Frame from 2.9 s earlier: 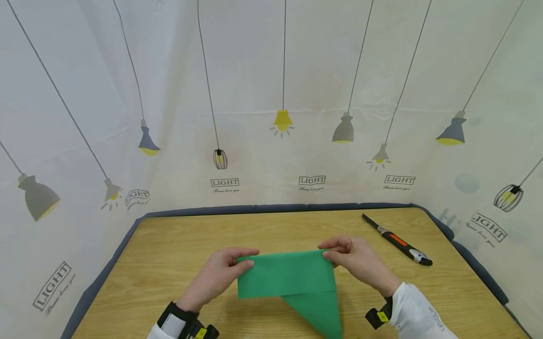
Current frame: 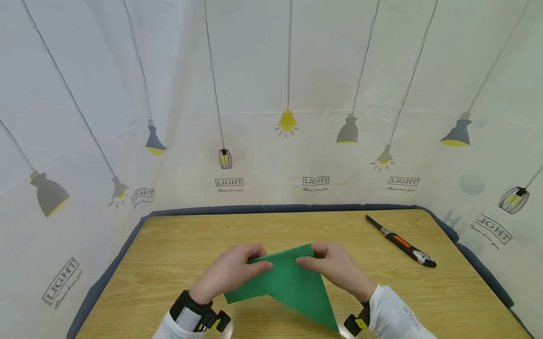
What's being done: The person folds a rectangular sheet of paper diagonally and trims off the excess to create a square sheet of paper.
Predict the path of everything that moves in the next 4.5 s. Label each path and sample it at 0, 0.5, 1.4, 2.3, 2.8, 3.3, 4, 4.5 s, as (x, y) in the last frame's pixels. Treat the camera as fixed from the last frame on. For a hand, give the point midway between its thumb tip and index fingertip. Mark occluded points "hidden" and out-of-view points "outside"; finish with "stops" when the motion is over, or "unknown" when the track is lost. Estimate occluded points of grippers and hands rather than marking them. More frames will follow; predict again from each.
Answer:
folded green paper: (287, 280) (276, 272) (276, 275) (278, 273) (277, 274) (279, 273) (283, 270) (287, 267)
left hand: (270, 261) (285, 248) (283, 252) (278, 254) (279, 256) (277, 256) stops
right hand: (300, 258) (286, 254) (286, 256) (291, 256) (288, 252) (291, 250) (295, 249) (300, 246)

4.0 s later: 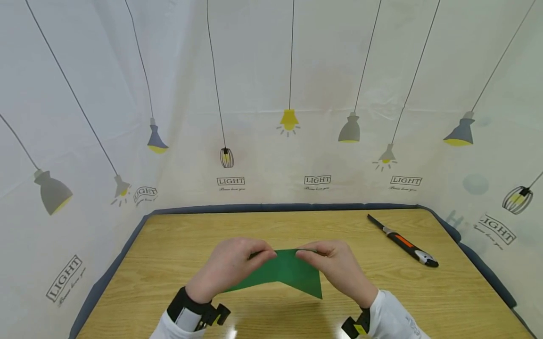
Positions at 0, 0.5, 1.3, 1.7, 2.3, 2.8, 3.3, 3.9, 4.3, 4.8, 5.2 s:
folded green paper: (284, 269) (288, 266) (289, 265) (290, 263) (294, 263) (300, 260) (303, 259) (304, 258) (291, 261) (284, 267) (284, 265)
left hand: (276, 253) (275, 253) (270, 252) (270, 251) (269, 251) (264, 247) (256, 244) (255, 243) (268, 246) (280, 251) (281, 251)
right hand: (296, 248) (302, 246) (307, 242) (310, 242) (316, 240) (321, 239) (326, 237) (327, 236) (310, 241) (294, 243) (291, 249)

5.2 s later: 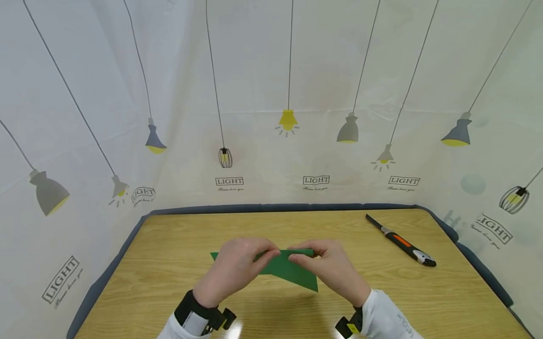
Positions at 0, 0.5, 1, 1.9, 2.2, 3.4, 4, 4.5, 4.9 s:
folded green paper: (283, 266) (289, 265) (293, 260) (301, 259) (301, 259) (299, 267) (294, 284) (293, 291) (293, 293)
left hand: (280, 251) (274, 252) (264, 246) (254, 240) (252, 240) (244, 238) (246, 255) (248, 262) (247, 264)
right hand: (290, 249) (299, 245) (310, 241) (319, 236) (320, 236) (324, 238) (316, 256) (316, 263) (318, 267)

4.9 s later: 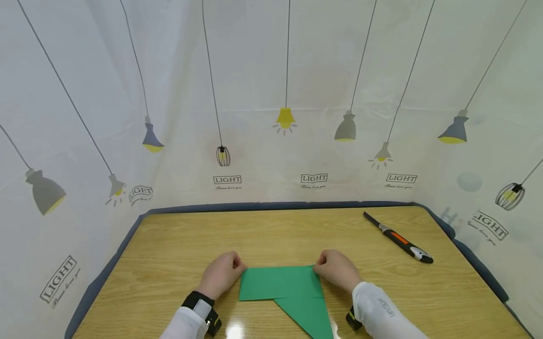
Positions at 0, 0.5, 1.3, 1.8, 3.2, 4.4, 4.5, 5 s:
folded green paper: (291, 291) (291, 292) (285, 292) (281, 286) stops
left hand: (246, 262) (272, 272) (290, 302) (284, 293) (280, 286) unknown
right hand: (316, 264) (312, 262) (305, 275) (304, 282) (290, 300) (326, 259) (335, 252) (375, 234)

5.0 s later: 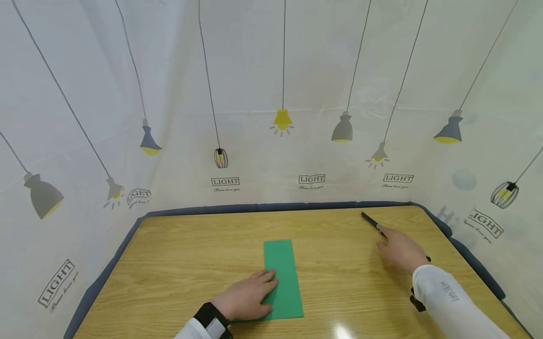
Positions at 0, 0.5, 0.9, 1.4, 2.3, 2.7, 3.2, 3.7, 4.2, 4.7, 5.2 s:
folded green paper: (278, 286) (278, 286) (278, 286) hidden hidden (275, 281) (272, 280) stops
black and orange utility knife: (397, 239) (396, 238) (395, 239) (389, 242) (355, 246) (338, 256) (326, 274) (327, 281) stops
right hand: (373, 233) (392, 238) (391, 244) (386, 244) (352, 244) (332, 255) (323, 271) (324, 277) (324, 280) stops

